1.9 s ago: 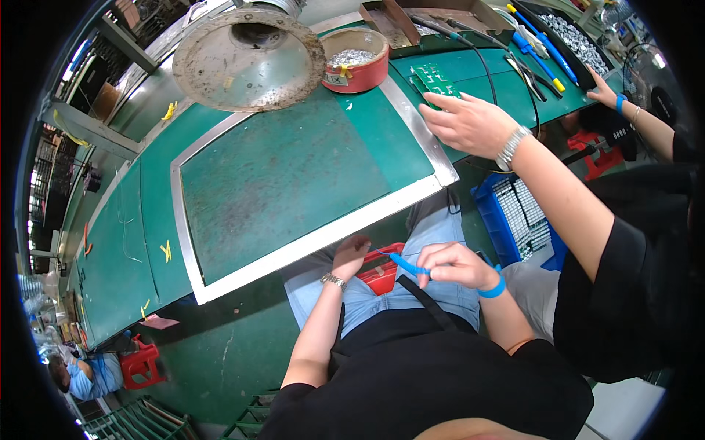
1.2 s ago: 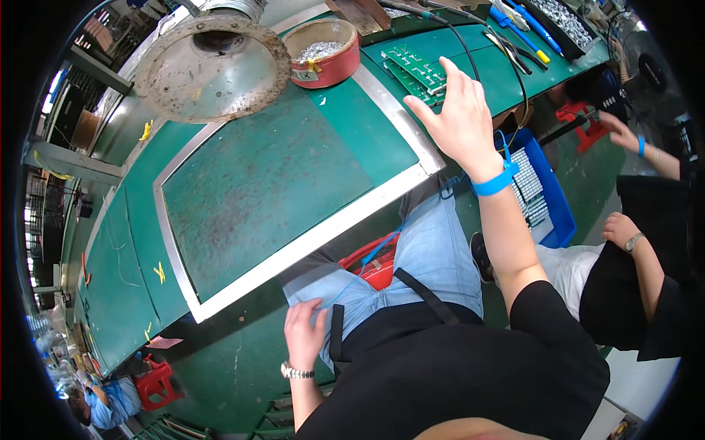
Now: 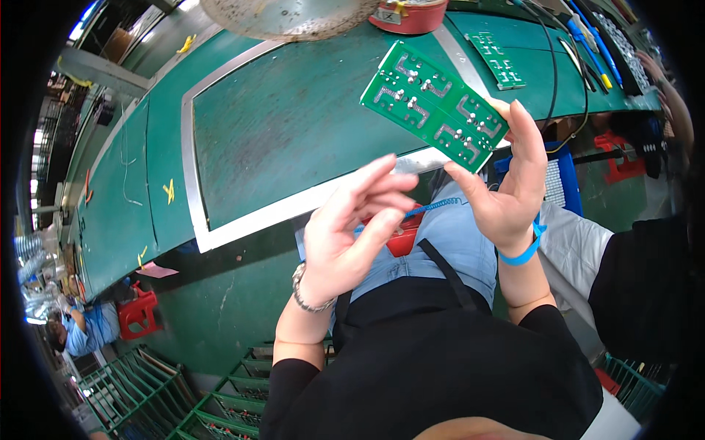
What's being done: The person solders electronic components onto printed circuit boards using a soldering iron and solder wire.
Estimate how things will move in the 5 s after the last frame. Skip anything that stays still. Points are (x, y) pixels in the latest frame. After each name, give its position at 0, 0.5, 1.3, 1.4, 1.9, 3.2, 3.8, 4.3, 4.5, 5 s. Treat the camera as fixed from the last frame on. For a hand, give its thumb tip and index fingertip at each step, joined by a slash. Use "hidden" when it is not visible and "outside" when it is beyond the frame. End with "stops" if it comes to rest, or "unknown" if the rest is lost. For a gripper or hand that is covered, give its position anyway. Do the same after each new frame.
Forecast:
green circuit board: (435, 106) (372, 128) (290, 109) (290, 109) (284, 109) (282, 110) (286, 105) stops
green circuit board: (497, 60) (497, 60) (497, 60) (493, 53) (498, 48) (402, 75) (412, 72) (421, 84) stops
left hand: (394, 214)/(388, 158) (393, 168)/(380, 142) (281, 120)/(285, 109) (281, 121)/(282, 109) (272, 128)/(262, 111) (279, 132)/(263, 107) (296, 132)/(276, 101) (82, 100)/(79, 96) unknown
right hand: (447, 163)/(513, 102) (400, 181)/(445, 111) (486, 80)/(504, 51) (492, 75)/(510, 50) (495, 71)/(510, 49) (416, 102)/(435, 51) (442, 89)/(449, 58) (448, 102)/(453, 81) (461, 105)/(470, 86) (424, 191)/(441, 167)

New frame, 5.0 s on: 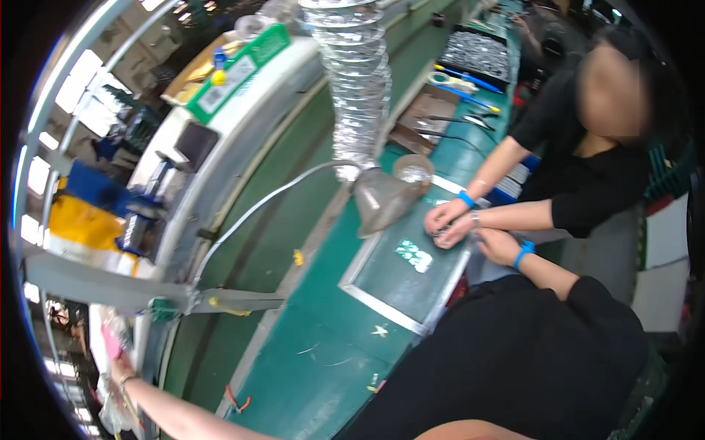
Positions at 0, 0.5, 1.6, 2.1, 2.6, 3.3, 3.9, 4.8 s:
pink foam pad: (111, 339) outside (365, 310) stops
fume extractor funnel hood: (383, 200) (383, 200) (374, 199) (366, 196) (366, 199) stops
left hand: (103, 365)/(101, 359) outside (354, 234)/(340, 229) (351, 233)/(343, 233) (355, 237)/(344, 235) (356, 252)/(337, 249) (395, 317)/(381, 319) (388, 314)/(378, 313)
right hand: (473, 244)/(470, 233) (483, 233)/(478, 228) (405, 202)/(407, 194) (394, 191)/(398, 186) (391, 191)/(393, 182) (418, 190)/(411, 185) (458, 196)/(454, 202) (464, 175)/(454, 182)

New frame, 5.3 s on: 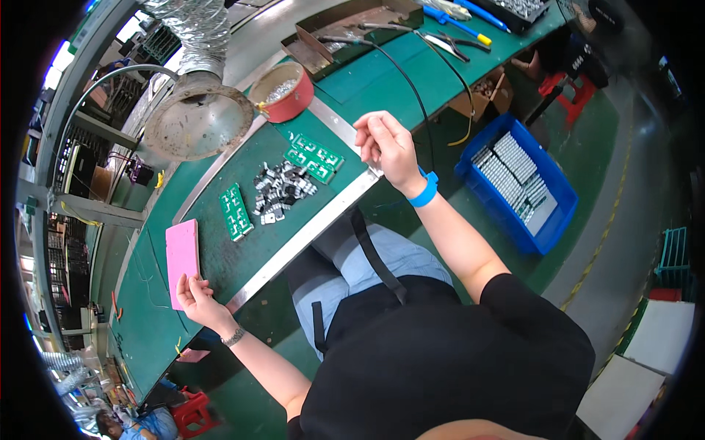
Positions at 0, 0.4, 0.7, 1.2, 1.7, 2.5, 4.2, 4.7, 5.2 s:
left hand: (191, 279)/(184, 273) (186, 272)/(180, 267) (179, 267)/(174, 262) (173, 269)/(169, 265) (161, 271)/(163, 272) (163, 274)/(166, 275) (218, 263)/(211, 259) (263, 106)/(259, 102) (379, 55)/(367, 47)
right hand: (375, 120)/(359, 128) (416, 180)/(402, 183) (395, 218)/(389, 219) (382, 237)/(378, 236) (380, 257)/(369, 260) (390, 246)/(380, 253) unknown

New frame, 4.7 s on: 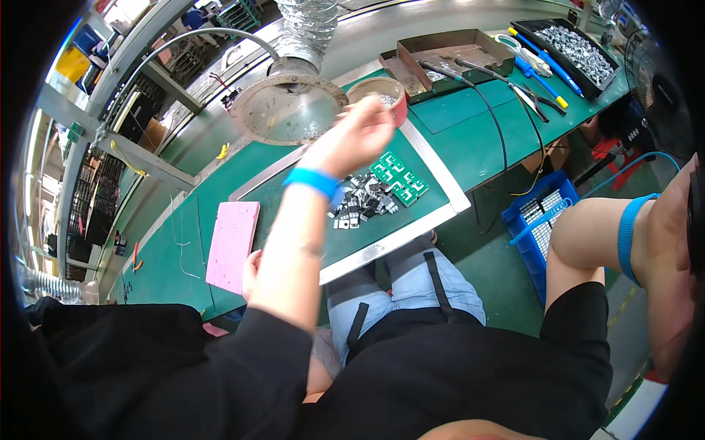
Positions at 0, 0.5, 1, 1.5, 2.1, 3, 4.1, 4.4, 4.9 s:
large black soldering iron: (445, 73) (445, 73) (445, 73) (445, 73) (445, 73) (443, 65) (457, 66) (474, 61) (454, 71)
left hand: (364, 112)/(361, 107) (472, 93)/(461, 82) (484, 113)/(486, 107) (466, 104)/(467, 103) (420, 103)/(419, 97) (276, 260)/(269, 251) (271, 262)/(265, 254) stops

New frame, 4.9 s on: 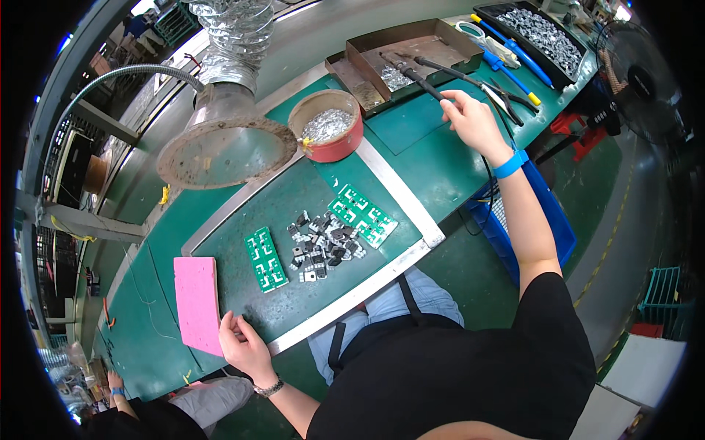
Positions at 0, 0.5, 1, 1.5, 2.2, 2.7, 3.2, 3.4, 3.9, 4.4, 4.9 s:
large black soldering iron: (415, 77) (411, 76) (411, 76) (452, 95) (415, 72) stops
slim black soldering iron: (447, 70) (447, 70) (468, 53) (470, 54) (471, 54) (453, 68) (466, 69) (458, 65) stops
right hand: (444, 102)/(444, 98) (449, 69)/(459, 66) (501, 72)/(494, 66) (509, 129)/(493, 116) (504, 77)/(509, 67) (474, 74)/(481, 66) (476, 80)/(490, 64) (505, 98)/(513, 86) (523, 118)/(524, 114) (527, 111)/(523, 104) (514, 122)/(518, 112)

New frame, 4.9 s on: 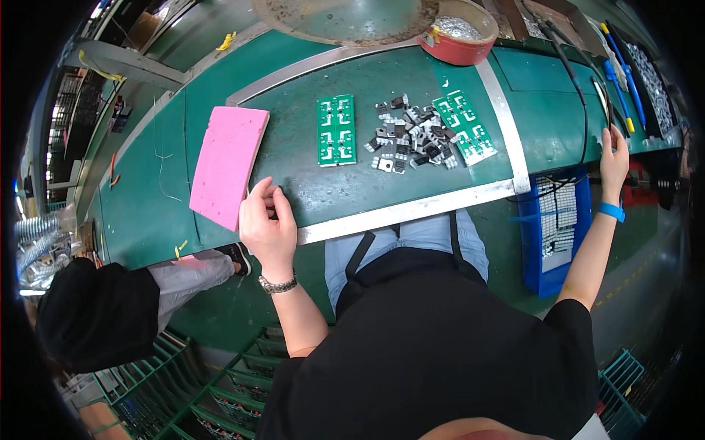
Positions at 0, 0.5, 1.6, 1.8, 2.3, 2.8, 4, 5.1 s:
left hand: (276, 191)/(271, 180) (277, 185)/(269, 174) (459, 197)/(459, 184) (431, 134)/(428, 134) (447, 61)/(443, 61) (438, 2)/outside outside (421, 280)/(420, 283)
right hand: (606, 130)/(612, 125) (603, 189)/(610, 189) (546, 221)/(542, 214) (541, 219)/(539, 215) (536, 236)/(540, 231) (539, 245)/(532, 236) (541, 245)/(536, 235) (513, 203)/(518, 198)

